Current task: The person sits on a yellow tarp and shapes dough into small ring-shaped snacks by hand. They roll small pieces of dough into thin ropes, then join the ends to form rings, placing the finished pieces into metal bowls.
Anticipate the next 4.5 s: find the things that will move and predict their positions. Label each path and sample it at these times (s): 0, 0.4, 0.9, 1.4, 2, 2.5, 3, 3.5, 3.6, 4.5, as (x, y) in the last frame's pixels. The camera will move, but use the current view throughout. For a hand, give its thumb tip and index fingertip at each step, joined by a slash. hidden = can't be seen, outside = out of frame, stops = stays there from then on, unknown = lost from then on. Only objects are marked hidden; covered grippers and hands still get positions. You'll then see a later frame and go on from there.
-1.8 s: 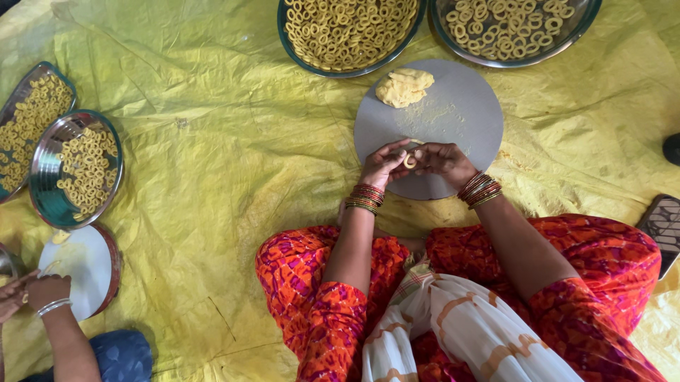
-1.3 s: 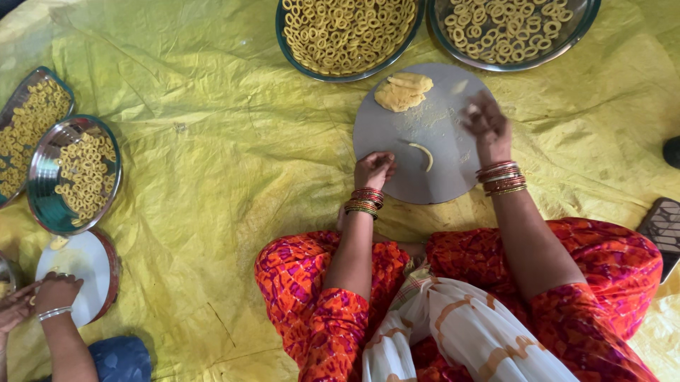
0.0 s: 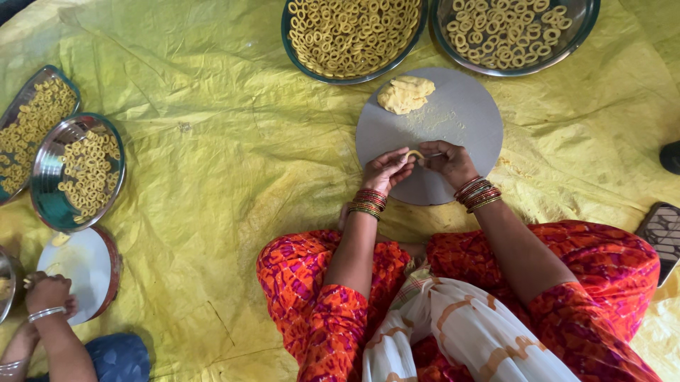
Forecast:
short dough strip for a ring: (415, 154) (410, 157) (405, 159) (411, 163) (435, 153) (414, 161) (429, 154) hidden hidden hidden
left hand: (402, 159)/(406, 149) (399, 153)/(399, 147) (397, 165)/(402, 151) (404, 165)/(408, 158) (409, 162)/(409, 155) (403, 155)/(411, 147) (397, 167)/(389, 155) (403, 188)/(379, 151) (403, 188)/(379, 151) (397, 167)/(396, 159)
right hand: (426, 162)/(422, 149) (422, 165)/(416, 154) (412, 168)/(412, 159) (416, 160)/(420, 152) (436, 153)/(428, 136) (425, 154)/(415, 158) (439, 148)/(432, 141) (425, 110)/(424, 91) (408, 100)/(403, 82) (411, 179)/(434, 148)

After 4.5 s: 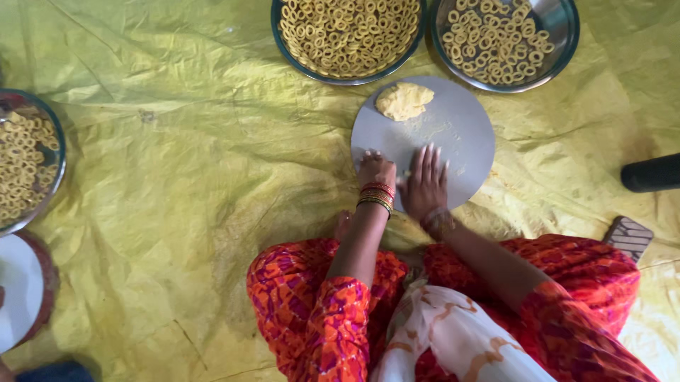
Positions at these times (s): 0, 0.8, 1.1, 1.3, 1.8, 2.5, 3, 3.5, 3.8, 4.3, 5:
large lump of yellow dough: (404, 101) (404, 101) (404, 101) (404, 101) (404, 101) (413, 72) (430, 82) stops
long dough rope: hidden (420, 170) (432, 150) (432, 151) (431, 154) (440, 154) (438, 154) (442, 154) (444, 154) (439, 162) (443, 162)
left hand: (382, 168)/(379, 160) (382, 163)/(376, 153) (382, 168)/(379, 160) (382, 169)/(380, 162) (385, 165)/(383, 159) (383, 164)/(379, 155) (386, 168)/(385, 167) (383, 163)/(381, 155) (385, 165)/(380, 151) (386, 161)/(383, 152) (379, 188)/(370, 151)
right hand: (400, 179)/(423, 150) (433, 168)/(420, 163) (413, 171)/(436, 135) (424, 119)/(457, 85) (418, 170)/(421, 147) (405, 102)/(414, 54) (413, 176)/(438, 136) (430, 125)/(468, 94) (422, 173)/(449, 136) (415, 188)/(437, 152) (411, 195)/(436, 154)

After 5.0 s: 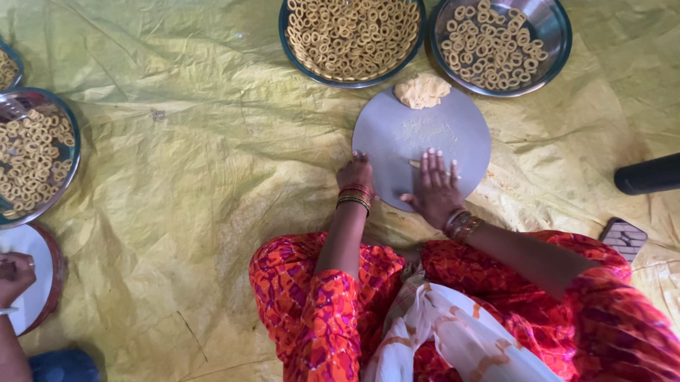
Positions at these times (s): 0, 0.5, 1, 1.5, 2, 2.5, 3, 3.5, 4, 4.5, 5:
long dough rope: (431, 167) (435, 165) (434, 161) (437, 150) (439, 140) (434, 149) (427, 167) (421, 176) (422, 175) (421, 178) (428, 161)
left hand: (370, 190)/(362, 154) (370, 181)/(364, 147) (365, 169)/(359, 157) (366, 169)/(368, 161) (365, 168)/(365, 156) stops
right hand: (401, 196)/(425, 158) (386, 178)/(412, 142) (389, 160)/(418, 129) (414, 131)/(450, 105) (413, 130)/(447, 102) (407, 146)/(437, 117) (396, 186)/(418, 150) (385, 210)/(403, 170) (378, 192)/(393, 153) (377, 193)/(390, 152) (388, 176)/(412, 140)

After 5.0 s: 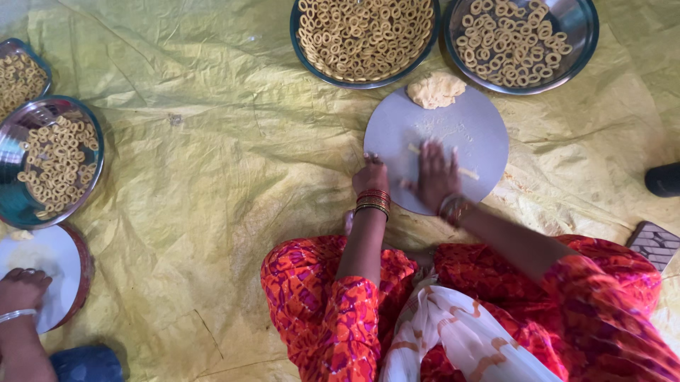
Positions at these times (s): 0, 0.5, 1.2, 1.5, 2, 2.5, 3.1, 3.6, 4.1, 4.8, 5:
long dough rope: (443, 162) (445, 162) (442, 166) (460, 137) (444, 168) (431, 162) (440, 158) (431, 173) (446, 153) (439, 155) (449, 151)
left hand: (374, 171)/(374, 156) (374, 172)/(367, 157) (376, 175)/(376, 167) (373, 168)/(374, 161) (374, 167)/(374, 162) (378, 172)/(380, 171) (384, 190)/(378, 160) (389, 185)/(376, 164) (374, 171)/(372, 160) (372, 168)/(369, 161) (371, 171)/(372, 155)
right hand: (401, 179)/(426, 142) (404, 172)/(430, 134) (412, 200)/(433, 162) (434, 137)/(471, 108) (415, 172)/(423, 144) (404, 153)/(402, 140) (393, 158)/(407, 124) (387, 185)/(390, 147) (403, 167)/(422, 132) (399, 175)/(421, 138) (409, 157)/(436, 122)

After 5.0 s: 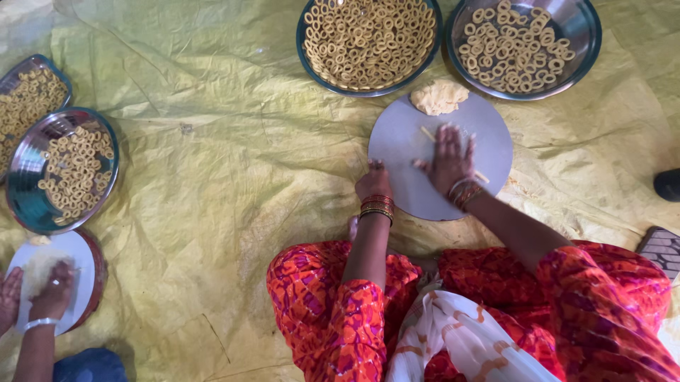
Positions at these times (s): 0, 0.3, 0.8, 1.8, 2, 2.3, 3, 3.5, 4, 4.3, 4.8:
long dough rope: (455, 155) (427, 177) (424, 182) (411, 117) (425, 153) (432, 162) (431, 148) (428, 159) (426, 163) (444, 137) (446, 135)
left hand: (377, 175)/(379, 160) (381, 183)/(377, 163) (378, 174)/(375, 165) (383, 163)/(375, 163) (384, 169)/(379, 163) (385, 175)/(383, 163) (383, 176)/(381, 162) (384, 174)/(386, 168) stops
right hand: (415, 161)/(441, 126) (407, 221)/(420, 178) (405, 218)/(419, 173) (413, 125)/(413, 116) (441, 150)/(440, 144) (422, 200)/(439, 162) (413, 170)/(435, 135) (412, 193)/(436, 156) (414, 209)/(435, 171) (438, 143)/(472, 116) (443, 145)/(479, 115)

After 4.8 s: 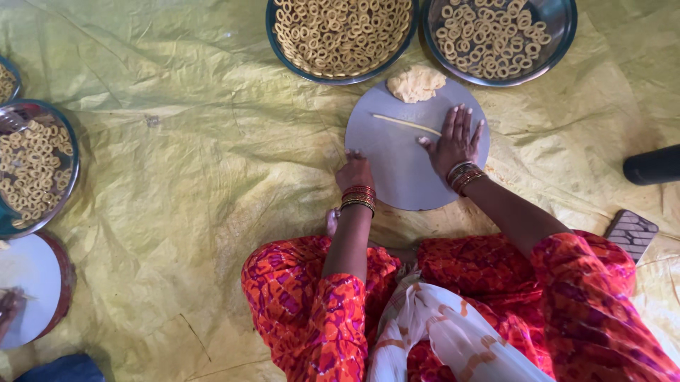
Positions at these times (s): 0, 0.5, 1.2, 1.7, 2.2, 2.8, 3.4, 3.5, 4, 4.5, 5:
long dough rope: (422, 127) (425, 132) (424, 124) (421, 132) (415, 153) (417, 146) (425, 135) (421, 142) (425, 140) (429, 140) (426, 151)
right hand: (419, 137)/(455, 106) (425, 142)/(460, 114) (420, 121)/(456, 89) (397, 147)/(425, 115) (384, 196)/(402, 154) (381, 167)/(400, 129) (389, 145)/(418, 111) (386, 157)/(410, 119) (399, 152)/(426, 119) (413, 150)/(444, 116) (411, 170)/(439, 135)

